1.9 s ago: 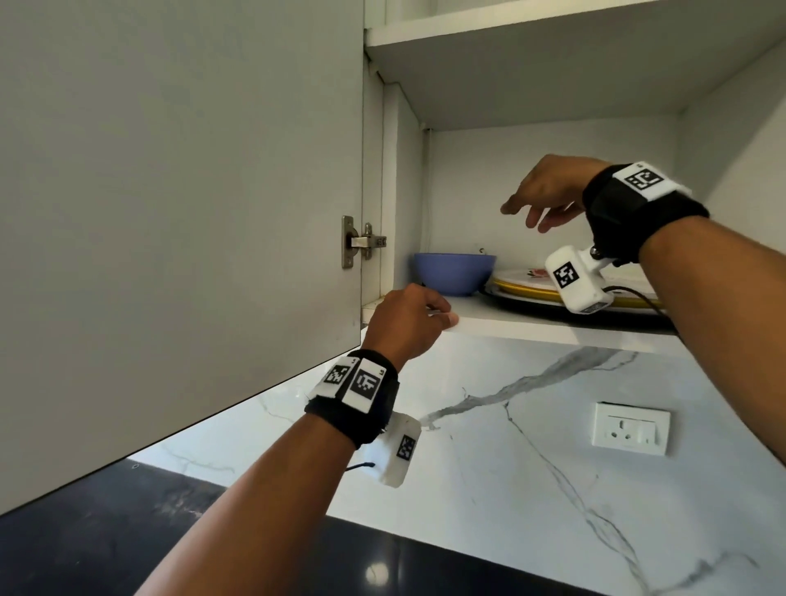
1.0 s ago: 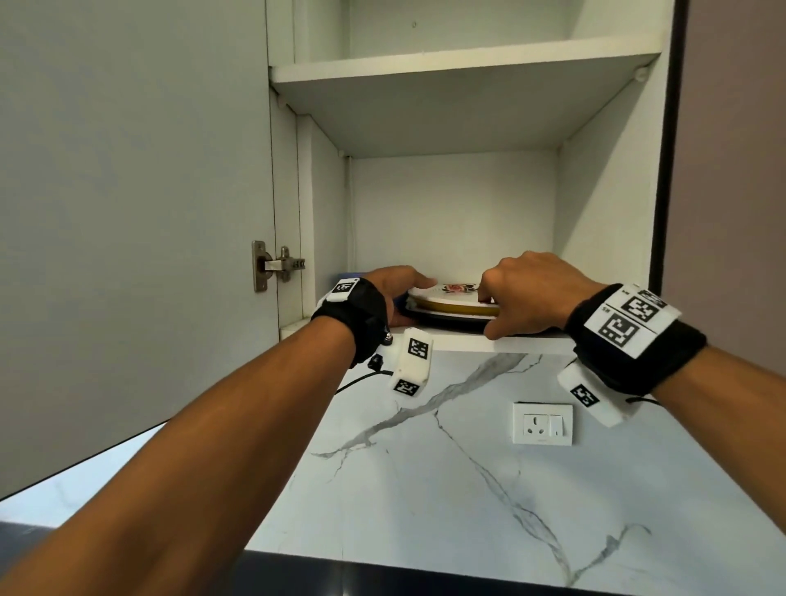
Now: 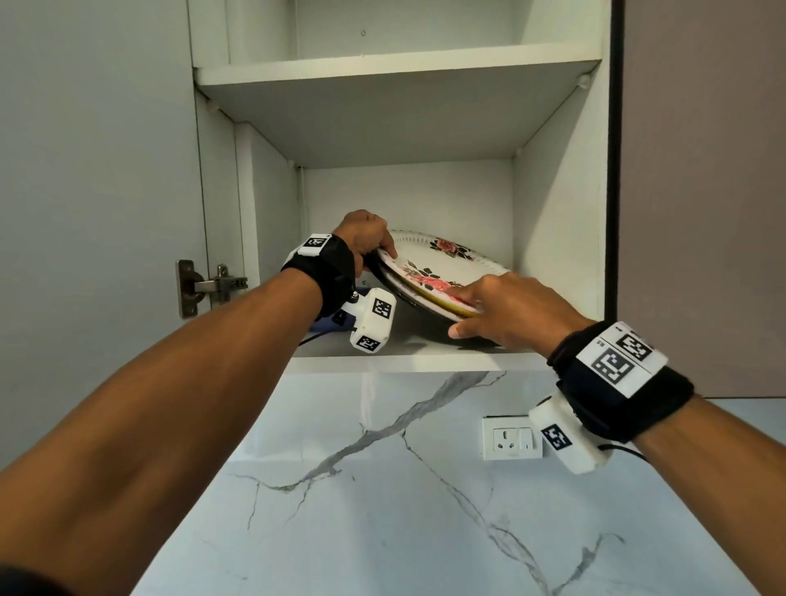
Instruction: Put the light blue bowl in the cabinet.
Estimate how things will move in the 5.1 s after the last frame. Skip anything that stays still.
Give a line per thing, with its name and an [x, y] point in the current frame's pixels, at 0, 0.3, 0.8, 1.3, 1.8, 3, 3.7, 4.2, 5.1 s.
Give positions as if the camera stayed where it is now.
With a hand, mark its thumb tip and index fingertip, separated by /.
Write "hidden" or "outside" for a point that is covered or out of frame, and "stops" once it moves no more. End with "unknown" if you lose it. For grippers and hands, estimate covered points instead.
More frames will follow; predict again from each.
light blue bowl: [325, 324] [325, 324] [325, 324] [325, 324] [325, 324] [325, 324] [325, 324] [325, 324] [339, 299]
stack of plates with floral plate: [445, 276] [449, 265] [448, 253] [443, 250] [439, 251] [440, 248] stops
left hand: [387, 257]/[390, 230] [386, 242]/[386, 209] [393, 223]/[393, 196] [390, 225]/[388, 199] [387, 230]/[388, 206] [387, 233]/[375, 204] [393, 204]/[375, 186] [364, 194]/[356, 189] [364, 252]/[350, 254]
right hand: [447, 328]/[444, 284] [454, 325]/[450, 292] [449, 300]/[434, 272] [452, 297]/[442, 270] [453, 303]/[436, 278] [448, 301]/[436, 282] [444, 301]/[432, 283] [363, 293]/[354, 276] [373, 268]/[364, 272]

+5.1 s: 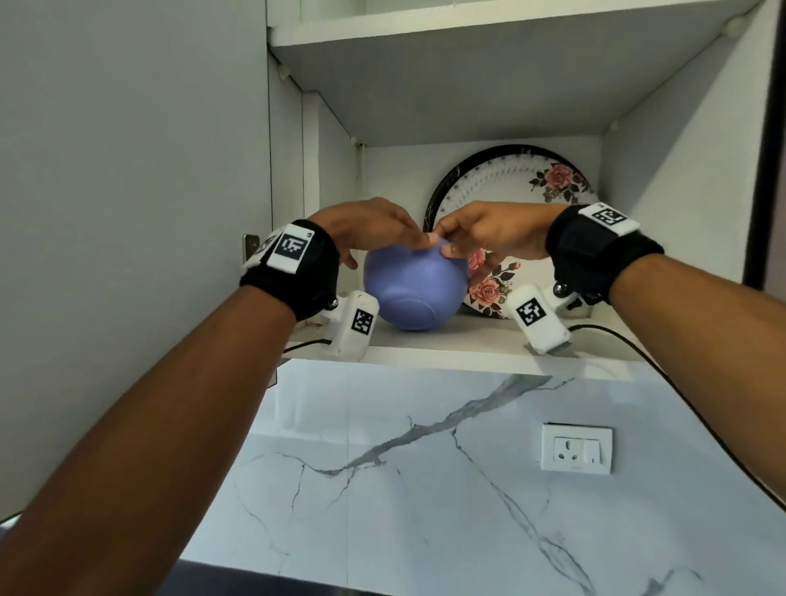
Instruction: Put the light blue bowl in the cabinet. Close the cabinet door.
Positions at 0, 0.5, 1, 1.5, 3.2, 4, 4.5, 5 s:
light blue bowl: [416, 285] [401, 277] [398, 299] [405, 306] [406, 297] [406, 297] hidden hidden
cabinet door: [133, 209] [133, 209] [133, 209] [133, 209] outside [350, 176] [472, 181] [482, 178]
left hand: [437, 236]/[418, 237] [419, 259]/[392, 218] [415, 305]/[412, 262] [419, 317]/[418, 274] unknown
right hand: [444, 254]/[432, 257] [441, 247]/[426, 250] [440, 294]/[442, 289] [436, 285]/[449, 305] outside unknown

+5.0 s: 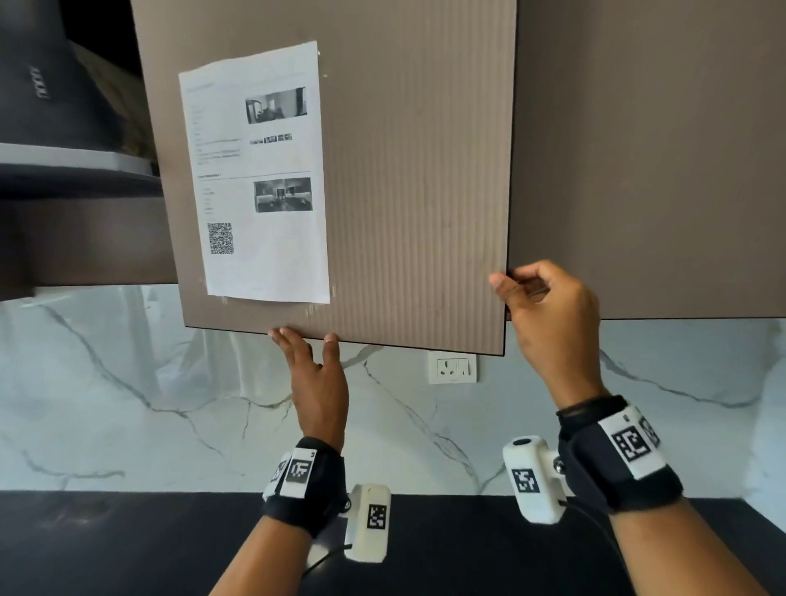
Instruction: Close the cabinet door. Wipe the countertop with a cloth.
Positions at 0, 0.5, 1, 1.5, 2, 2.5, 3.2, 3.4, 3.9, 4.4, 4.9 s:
cabinet door: [338, 172] [326, 176] [324, 195] [322, 235] hidden hidden hidden hidden hidden hidden hidden
left hand: [328, 335]/[279, 324] [362, 322]/[300, 320] [368, 329]/[302, 318] [368, 343]/[302, 324] [409, 529]/[401, 502] outside outside/[614, 568] outside outside outside outside
right hand: [495, 272]/[508, 282] [493, 264]/[505, 273] [487, 260]/[497, 268] [489, 263]/[498, 273] [444, 562]/[454, 567] outside outside outside outside outside outside

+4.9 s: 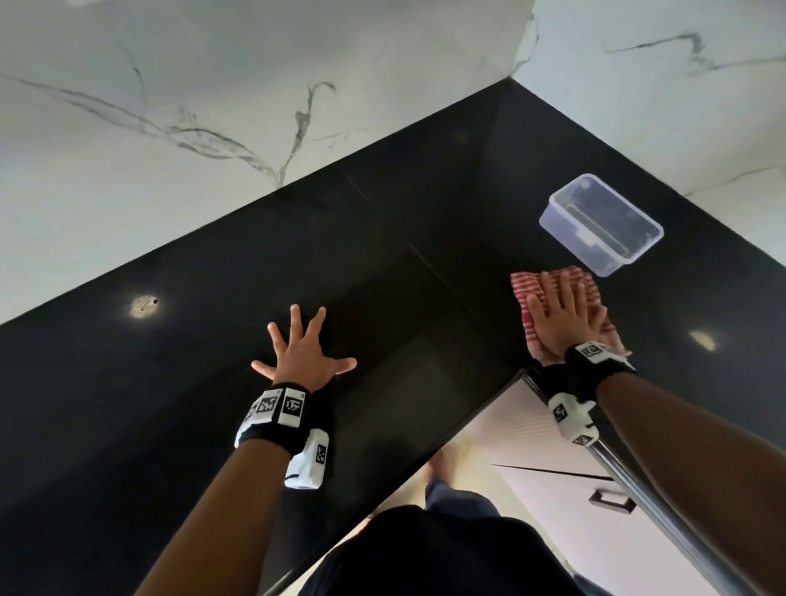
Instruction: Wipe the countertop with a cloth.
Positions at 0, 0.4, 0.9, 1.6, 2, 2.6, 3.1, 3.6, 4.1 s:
red checkered cloth: [565, 313] [426, 375] [534, 275] [457, 218] [347, 235] [407, 169] [263, 234] [338, 186] [378, 299]
left hand: [354, 364]/[323, 310] [347, 354]/[322, 309] [333, 346]/[289, 295] [333, 349]/[281, 290] [332, 350]/[280, 289] [334, 348]/[282, 287] [333, 348]/[281, 287] [331, 348]/[281, 287] [290, 378]/[206, 346]
right hand: [532, 302]/[549, 275] [389, 390]/[387, 352] [495, 270]/[522, 240] [435, 252]/[419, 214] [307, 260]/[309, 230] [374, 178]/[386, 153] [232, 259]/[223, 237] [309, 204]/[313, 178] [360, 330]/[333, 308]

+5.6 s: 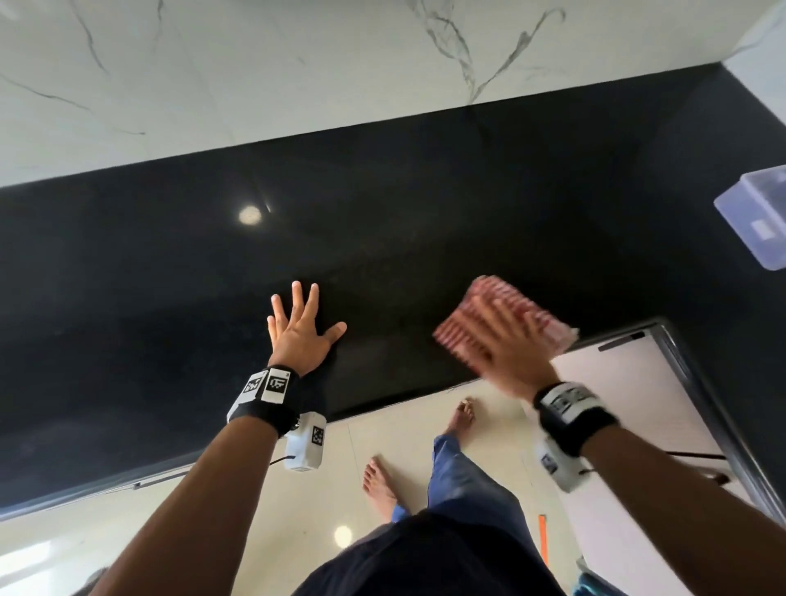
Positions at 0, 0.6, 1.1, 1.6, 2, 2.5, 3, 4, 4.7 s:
red checkered cloth: [504, 329] [371, 310] [415, 207] [413, 170] [364, 157] [330, 183] [274, 162] [202, 191] [170, 287]
left hand: [342, 323]/[313, 286] [261, 286]/[242, 258] [265, 296]/[227, 266] [263, 299]/[208, 273] [261, 296]/[208, 271] [219, 304]/[152, 262] [203, 310]/[142, 268] [142, 313]/[96, 286] [110, 316]/[87, 289]
right hand: [465, 348]/[458, 319] [341, 336]/[328, 304] [379, 216]/[384, 189] [390, 179]/[383, 148] [320, 161]/[336, 136] [309, 203]/[299, 172] [227, 163]/[254, 142] [164, 208]/[164, 181] [131, 324]/[127, 292]

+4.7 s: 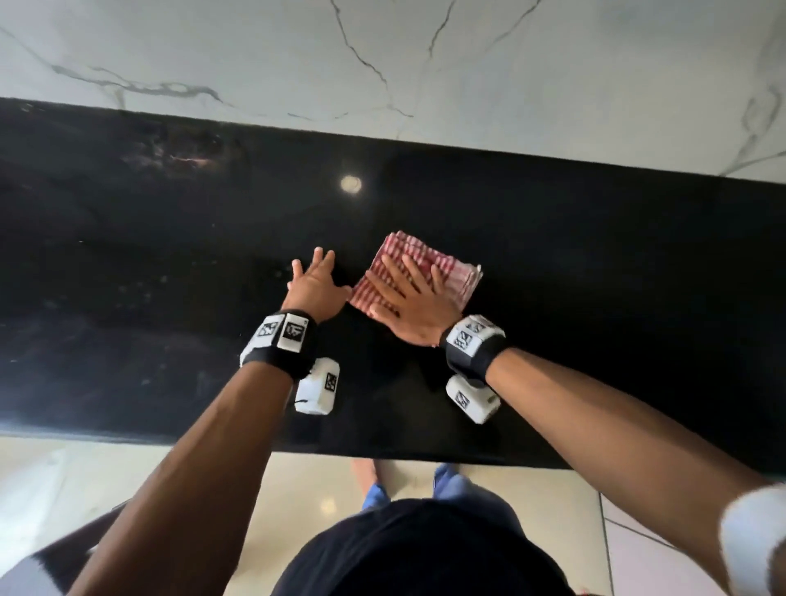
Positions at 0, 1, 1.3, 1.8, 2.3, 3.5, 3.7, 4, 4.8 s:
red checkered cloth: [415, 281] [677, 410] [627, 427] [364, 393] [340, 266] [313, 245] [302, 310] [314, 389] [615, 430]
left hand: [350, 289]/[329, 253] [392, 359]/[365, 313] [389, 376]/[359, 329] [300, 314]/[274, 275] [262, 313]/[232, 266] [256, 309]/[232, 266] [231, 284]/[222, 263] [308, 311]/[294, 271] [573, 408]/[560, 351]
right hand: [374, 306]/[370, 271] [632, 407]/[633, 369] [575, 416]/[580, 387] [326, 437]/[310, 401] [307, 290]/[300, 259] [276, 270]/[270, 241] [266, 343]/[254, 309] [271, 440]/[274, 422] [573, 441]/[564, 403]

